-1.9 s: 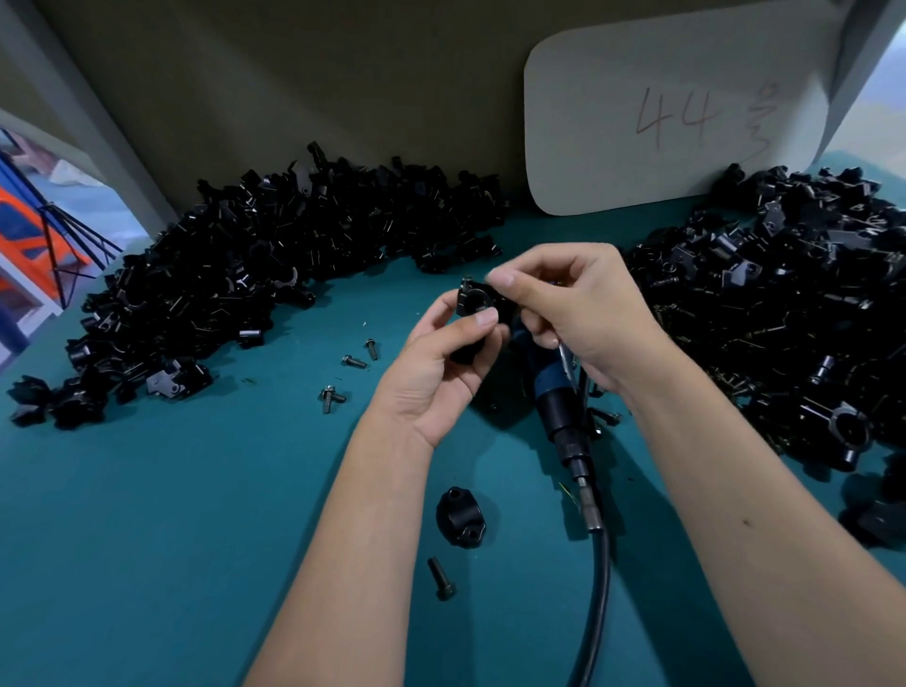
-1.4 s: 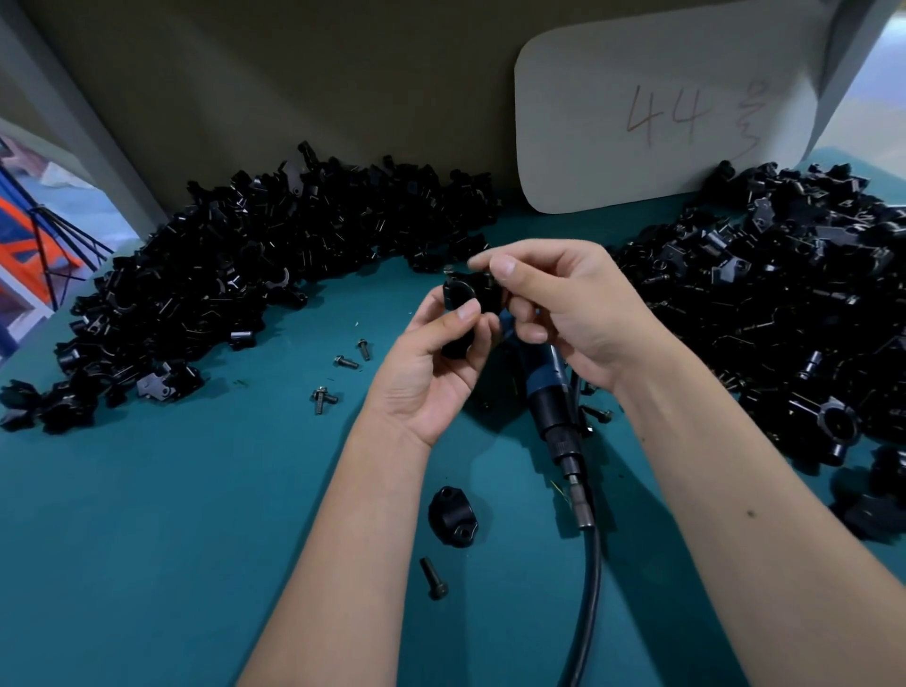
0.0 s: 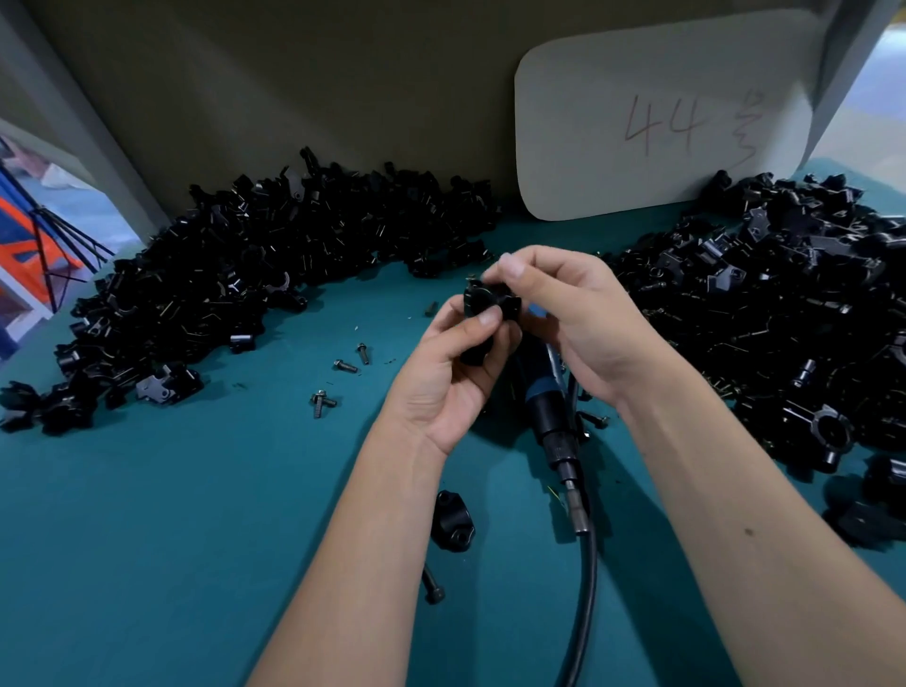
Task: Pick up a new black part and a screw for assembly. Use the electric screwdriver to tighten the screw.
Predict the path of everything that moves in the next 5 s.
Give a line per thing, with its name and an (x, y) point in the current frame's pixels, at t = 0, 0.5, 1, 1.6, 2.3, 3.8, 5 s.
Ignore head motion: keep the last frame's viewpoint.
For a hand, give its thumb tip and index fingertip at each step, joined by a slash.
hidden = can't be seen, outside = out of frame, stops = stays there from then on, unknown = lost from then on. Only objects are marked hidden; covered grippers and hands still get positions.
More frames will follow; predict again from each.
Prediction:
black clamp assembly: (487, 309) (499, 310) (498, 318) (485, 310) (489, 319) (470, 318) (452, 383)
blue electric screwdriver: (542, 390) (542, 390) (542, 390) (542, 390) (542, 390) (542, 390) (666, 248)
left hand: (500, 318)/(493, 296) (490, 309)/(497, 291) (496, 311)/(493, 293) (484, 308)/(480, 295) (490, 322)/(486, 305) (461, 277)/(485, 304) (464, 361)/(457, 370)
right hand: (498, 270)/(500, 289) (497, 272)/(492, 274) (478, 275)/(503, 290) (481, 275)/(486, 273) (487, 261)/(520, 306) (455, 320)/(502, 330) (621, 192)/(641, 222)

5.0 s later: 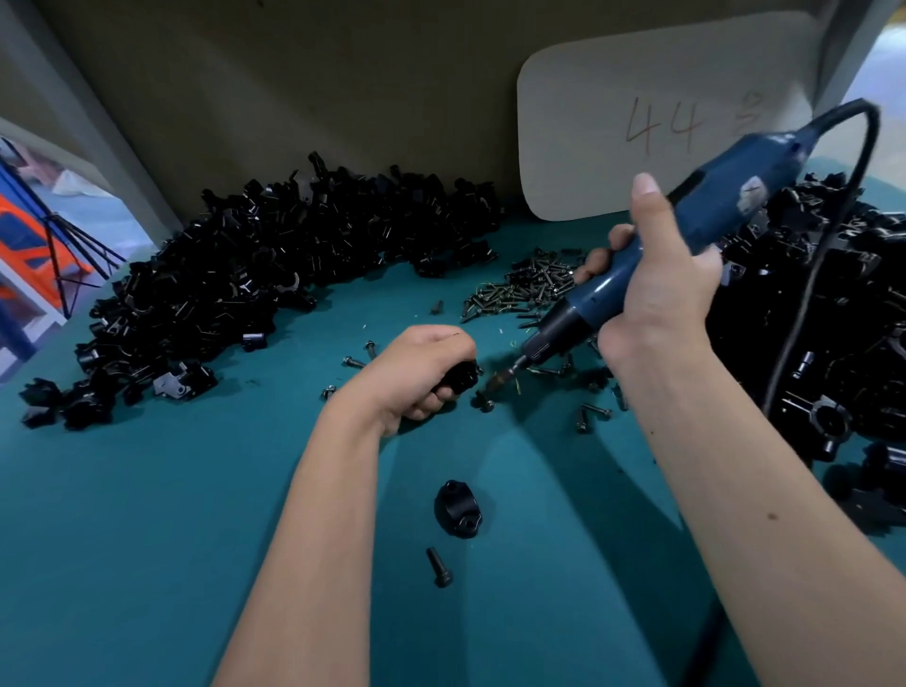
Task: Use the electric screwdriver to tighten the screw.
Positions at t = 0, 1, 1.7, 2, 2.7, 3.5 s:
black clamp assembly: (459, 377) (465, 380) (465, 379) (463, 378) (468, 381) (460, 338)
left hand: (470, 356)/(464, 364) (473, 362)/(467, 371) (474, 361)/(469, 371) (471, 360)/(466, 368) (479, 364)/(472, 373) (481, 337)/(469, 359)
right hand: (621, 189)/(641, 218) (649, 207)/(665, 226) (641, 202)/(662, 219) (641, 202)/(665, 219) (642, 188)/(667, 212) (660, 200)/(684, 211)

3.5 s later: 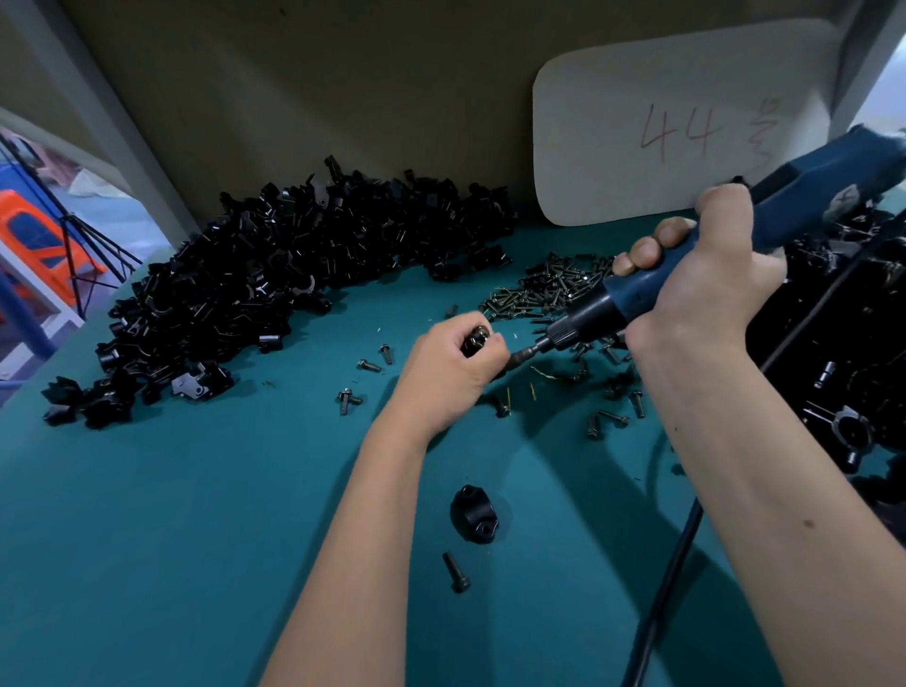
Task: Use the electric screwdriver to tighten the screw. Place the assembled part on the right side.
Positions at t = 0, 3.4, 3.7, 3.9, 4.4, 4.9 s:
black clamp assembly: (476, 343) (482, 336) (473, 349) (427, 340) (447, 330) (652, 273)
blue electric screwdriver: (701, 251) hidden (728, 214) (635, 263) (538, 371) (608, 350)
left hand: (498, 343)/(485, 364) (518, 342)/(516, 344) (512, 351)/(511, 373) (431, 293)/(448, 332) (417, 294)/(444, 320) (629, 217)/(621, 285)

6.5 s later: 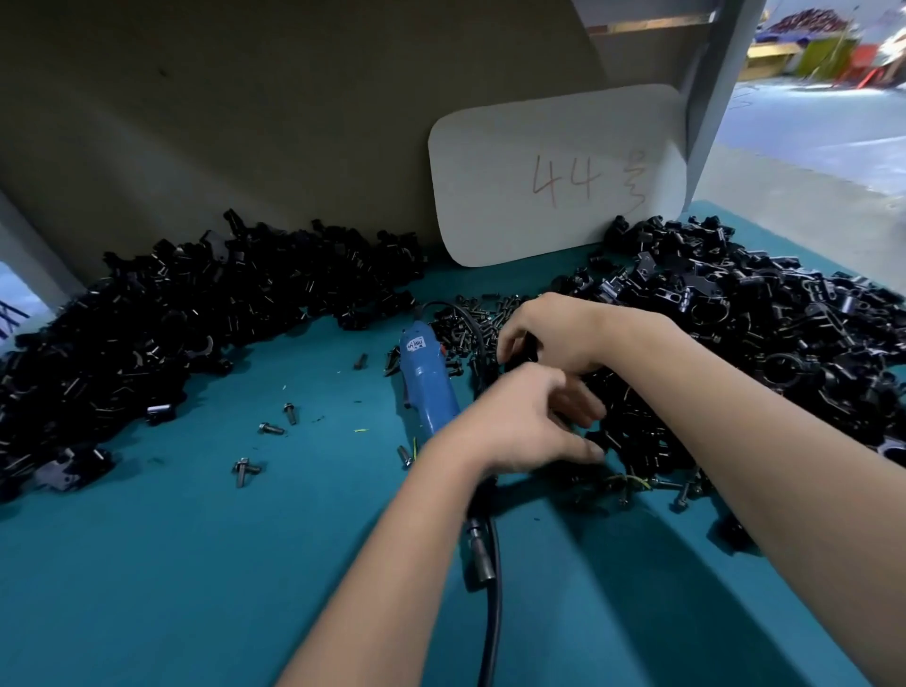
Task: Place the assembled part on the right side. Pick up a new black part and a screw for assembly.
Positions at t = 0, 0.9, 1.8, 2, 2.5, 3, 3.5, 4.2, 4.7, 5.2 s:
black clamp half: hidden hidden hidden hidden hidden hidden hidden hidden (438, 308) (535, 301)
left hand: (593, 458)/(595, 419) (469, 341)/(487, 337) (576, 329)/(534, 327) (567, 334)/(531, 319) (512, 331)/(515, 315) (460, 280)/(482, 278) (443, 292)/(466, 279) (344, 361)/(356, 386) (349, 323)/(354, 305) (310, 315)/(324, 344)
right hand: (543, 353)/(500, 362) (563, 291)/(559, 295) (587, 322)/(551, 306) (597, 289)/(552, 306) (557, 294)/(526, 289) (536, 316)/(529, 307) (516, 321)/(505, 304) (355, 355)/(350, 360) (430, 312)/(420, 288) (522, 301)/(529, 280)

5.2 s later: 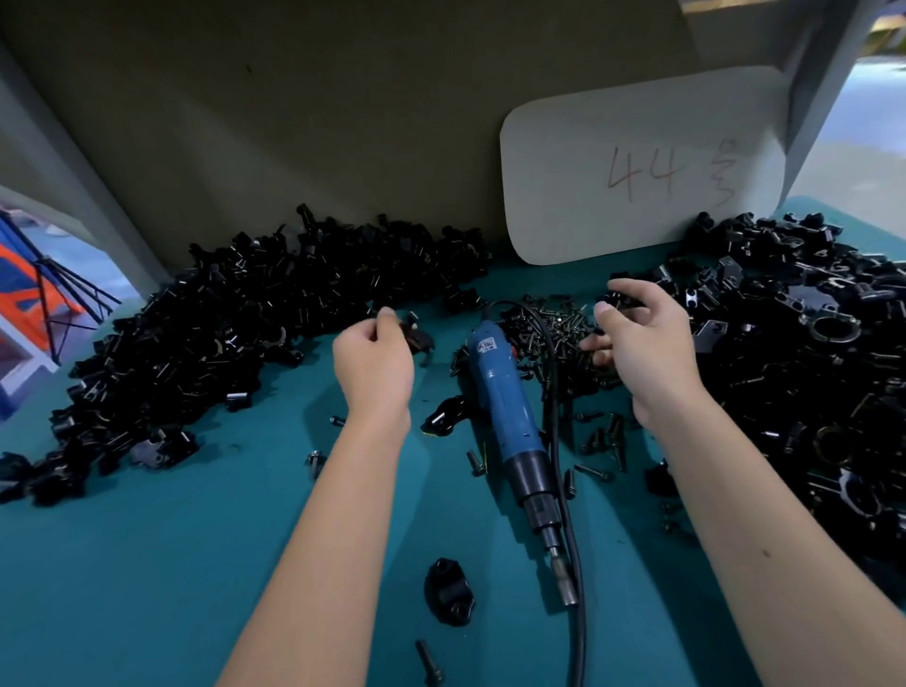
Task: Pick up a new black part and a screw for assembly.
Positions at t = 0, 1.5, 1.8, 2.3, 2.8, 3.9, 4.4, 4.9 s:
black clamp half: (616, 305) (506, 316) (490, 322) (495, 339) (506, 353) (498, 364) (498, 370) (490, 363)
black clamp cap: (413, 336) (421, 380) (446, 359) (479, 364) (493, 365) (481, 376) (479, 382) (470, 377)
left hand: (382, 312)/(395, 342) (440, 386)/(426, 359) (426, 356)/(442, 325) (503, 370)/(494, 342) (504, 374)/(496, 346) (481, 366)/(491, 364) (479, 367)/(496, 371) (467, 363)/(477, 363)
right hand: (602, 305)/(610, 282) (509, 338)/(512, 314) (501, 346)/(496, 315) (505, 358)/(493, 321) (513, 382)/(513, 360) (607, 475)/(603, 479) (595, 561)/(605, 545) (580, 498)/(588, 505)

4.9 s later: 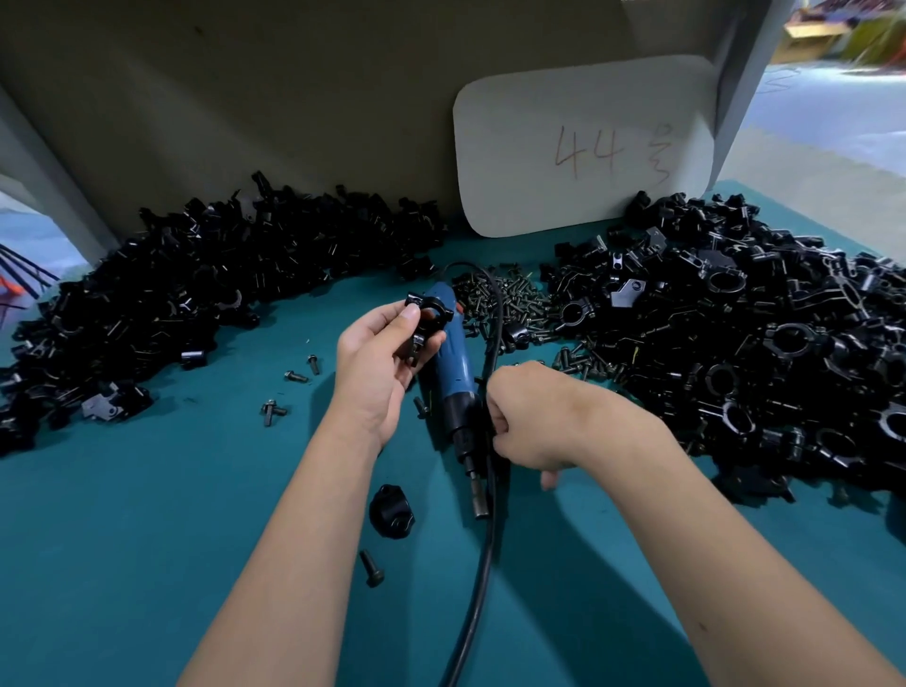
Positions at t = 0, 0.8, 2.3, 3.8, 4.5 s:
black clamp half: (435, 314) (416, 310) (422, 315) (406, 305) (407, 304)
black clamp cap: (416, 327) (397, 322) (409, 319) (391, 313) (391, 313)
small metal screw: hidden hidden (410, 295) (392, 283) (392, 283)
left hand: (414, 315)/(422, 314) (400, 310)/(410, 308) (410, 313)/(412, 307) (395, 302)/(392, 301) (394, 303)/(391, 303)
right hand: (513, 433)/(518, 435) (472, 407)/(476, 417) (414, 287)/(418, 288) (435, 279)/(422, 285) (437, 275)/(428, 289)

